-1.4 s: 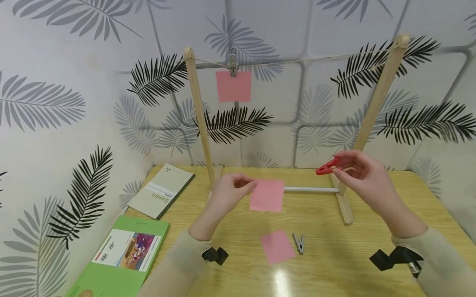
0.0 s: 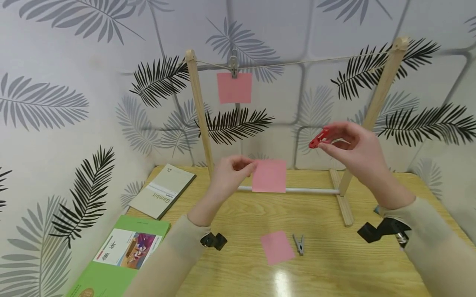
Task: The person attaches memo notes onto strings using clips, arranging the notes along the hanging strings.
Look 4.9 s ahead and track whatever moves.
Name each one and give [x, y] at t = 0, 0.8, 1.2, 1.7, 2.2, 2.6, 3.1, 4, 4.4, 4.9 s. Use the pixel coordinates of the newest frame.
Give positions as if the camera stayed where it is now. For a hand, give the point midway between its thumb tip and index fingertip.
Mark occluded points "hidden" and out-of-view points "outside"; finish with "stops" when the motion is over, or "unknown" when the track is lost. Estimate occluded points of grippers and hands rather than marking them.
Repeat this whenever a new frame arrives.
pink memo note: [269, 177] [274, 165] [274, 156] [276, 144] [277, 133] [279, 128] [279, 120] [283, 107] [283, 105] [285, 103]
red clothespin clip: [320, 138] [314, 116] [313, 106] [313, 92] [309, 82] [304, 77] [299, 63] [288, 52] [286, 55] [286, 62]
left hand: [257, 164] [260, 153] [260, 145] [262, 135] [263, 125] [264, 120] [264, 113] [268, 101] [268, 98] [270, 95]
right hand: [316, 138] [312, 120] [310, 110] [309, 94] [305, 83] [300, 78] [295, 64] [285, 53] [282, 55] [282, 61]

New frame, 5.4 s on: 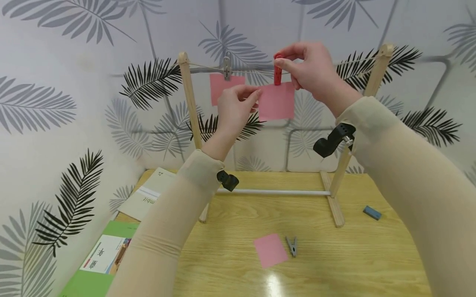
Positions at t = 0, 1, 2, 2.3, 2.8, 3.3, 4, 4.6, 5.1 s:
pink memo note: [277, 101] [277, 99] [274, 94] [272, 94] stops
left hand: [262, 95] [262, 93] [256, 92] [254, 93] [250, 96] [246, 99] [245, 109] [250, 131] [254, 146]
right hand: [274, 67] [272, 71] [271, 65] [270, 66] [270, 65] [281, 63] [300, 74] [305, 100] [306, 121]

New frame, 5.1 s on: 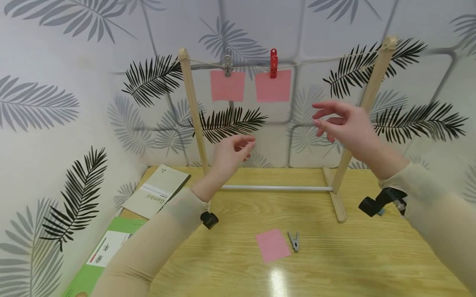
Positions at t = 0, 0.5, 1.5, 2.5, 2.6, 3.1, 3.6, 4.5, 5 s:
left hand: [255, 142] [256, 159] [258, 194] [260, 215] [261, 217] [262, 224] [262, 227] [261, 232] [261, 233]
right hand: [307, 117] [310, 145] [307, 187] [298, 211] [298, 212] [296, 218] [293, 224] [295, 229] [295, 230]

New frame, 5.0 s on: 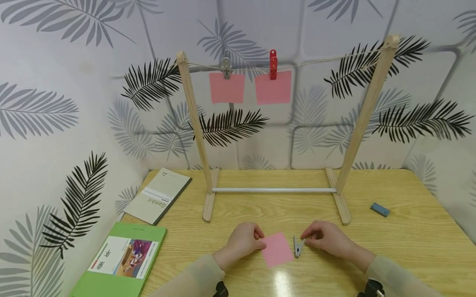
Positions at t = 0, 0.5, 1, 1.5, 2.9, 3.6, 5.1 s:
pink memo note: [276, 249] [276, 250] [276, 250] [275, 248] [279, 237] [282, 221] [284, 192]
gray clothespin clip: [297, 247] [297, 247] [297, 247] [297, 245] [312, 231] [322, 225] [342, 189]
left hand: [263, 236] [264, 235] [264, 235] [264, 231] [268, 222] [270, 208] [271, 182]
right hand: [298, 232] [299, 233] [300, 233] [300, 234] [313, 220] [320, 216] [337, 183]

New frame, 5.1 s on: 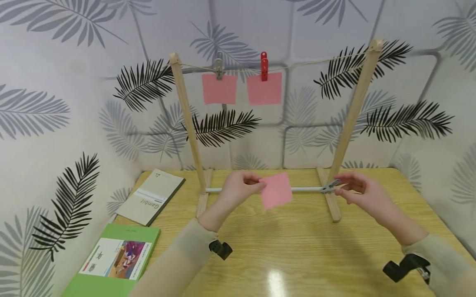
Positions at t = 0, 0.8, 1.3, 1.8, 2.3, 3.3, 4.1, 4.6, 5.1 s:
pink memo note: [276, 191] [286, 181] [289, 176] [291, 169] [293, 163] [298, 143] [302, 127] [310, 114] [312, 106]
gray clothespin clip: [332, 186] [341, 168] [350, 154] [354, 141] [353, 128] [350, 102] [346, 76] [337, 62] [333, 54]
left hand: [264, 181] [273, 172] [275, 167] [279, 161] [280, 156] [287, 137] [292, 121] [299, 108] [302, 101]
right hand: [327, 181] [339, 162] [346, 150] [350, 136] [350, 123] [348, 101] [343, 74] [335, 59] [331, 52]

